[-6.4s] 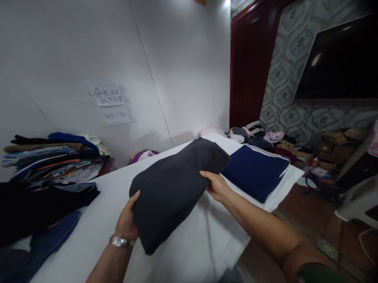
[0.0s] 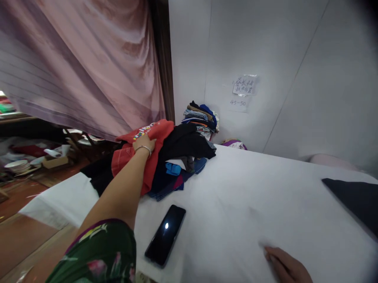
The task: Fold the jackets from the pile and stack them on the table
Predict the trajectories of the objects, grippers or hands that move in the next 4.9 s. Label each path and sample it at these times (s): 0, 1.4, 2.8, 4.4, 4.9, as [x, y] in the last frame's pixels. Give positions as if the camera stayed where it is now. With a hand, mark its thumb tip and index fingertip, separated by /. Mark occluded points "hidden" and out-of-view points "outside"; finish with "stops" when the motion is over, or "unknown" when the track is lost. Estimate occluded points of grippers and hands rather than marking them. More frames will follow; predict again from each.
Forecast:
red jacket with lettering: [142, 149] [285, 224] [319, 242] [348, 183] [319, 190]
left hand: [161, 137]/[149, 140] outside/[315, 277] outside unknown

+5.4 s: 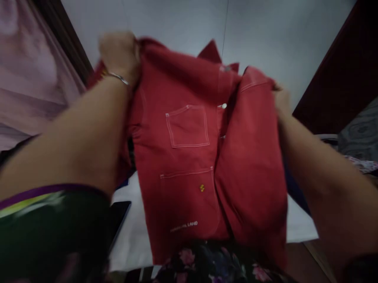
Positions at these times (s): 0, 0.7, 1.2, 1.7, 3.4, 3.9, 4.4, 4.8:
red jacket with lettering: [210, 157] [202, 183] [202, 183] [206, 182] [205, 190] stops
left hand: [147, 62]/[140, 65] [173, 184]/[170, 178] [168, 188]/[161, 184] [170, 195]/[163, 188] [148, 220]/[141, 211] [174, 180]/[169, 172] [173, 161]/[167, 157] [170, 161]/[164, 157]
right hand: [273, 92]/[260, 88] [228, 176]/[231, 168] [230, 192]/[230, 176] unknown

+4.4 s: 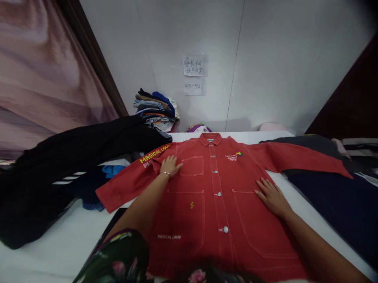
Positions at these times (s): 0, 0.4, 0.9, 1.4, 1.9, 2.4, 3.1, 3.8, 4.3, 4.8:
red jacket with lettering: [217, 198] [217, 198] [213, 186] [212, 189] [216, 190] [218, 190] [213, 194] [215, 191] [200, 192] [199, 192]
right hand: [256, 192]/[256, 181] [254, 190]/[255, 181] [320, 166]/[322, 165] [322, 161]/[323, 165] [329, 136]/[332, 134] [297, 137]/[300, 134] [271, 205]/[265, 194] [275, 233]/[265, 203] [229, 234]/[220, 219] [227, 201]/[226, 187]

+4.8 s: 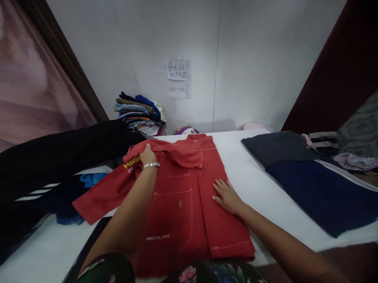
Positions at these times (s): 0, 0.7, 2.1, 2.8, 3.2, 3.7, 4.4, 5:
left hand: [148, 144]/[150, 144] [207, 206]/[219, 203] [219, 201]/[216, 185] [219, 203]/[218, 185] [220, 202]/[217, 186] [221, 200]/[218, 188] stops
right hand: [213, 197]/[213, 184] [230, 179]/[220, 179] [213, 186]/[214, 178] [199, 150]/[202, 146] [211, 142]/[212, 142] [208, 137]/[208, 136] [204, 154]/[206, 149] [231, 232]/[227, 211]

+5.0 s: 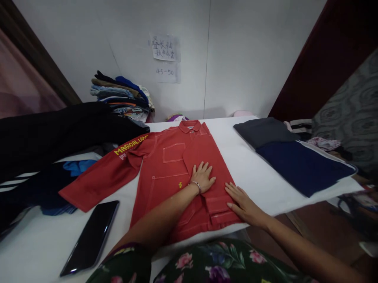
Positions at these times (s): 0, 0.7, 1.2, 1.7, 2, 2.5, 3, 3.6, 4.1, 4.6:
red jacket with lettering: [184, 173] [186, 177] [189, 178] [189, 179] [189, 179] [189, 179] [189, 183] [190, 185] [190, 188] [154, 213]
left hand: [216, 178]/[213, 167] [192, 158]/[187, 153] [187, 154]/[185, 153] [198, 159]/[193, 153] [199, 160]/[192, 153] [192, 157]/[186, 152] [115, 169]/[109, 162] unknown
right hand: [228, 203]/[223, 187] [226, 220]/[217, 201] [222, 209]/[214, 203] [223, 210]/[216, 208] [211, 194]/[207, 180] [207, 207]/[203, 192] [208, 209]/[202, 195] [208, 209]/[202, 194] [210, 189]/[202, 176] [174, 132]/[174, 119]

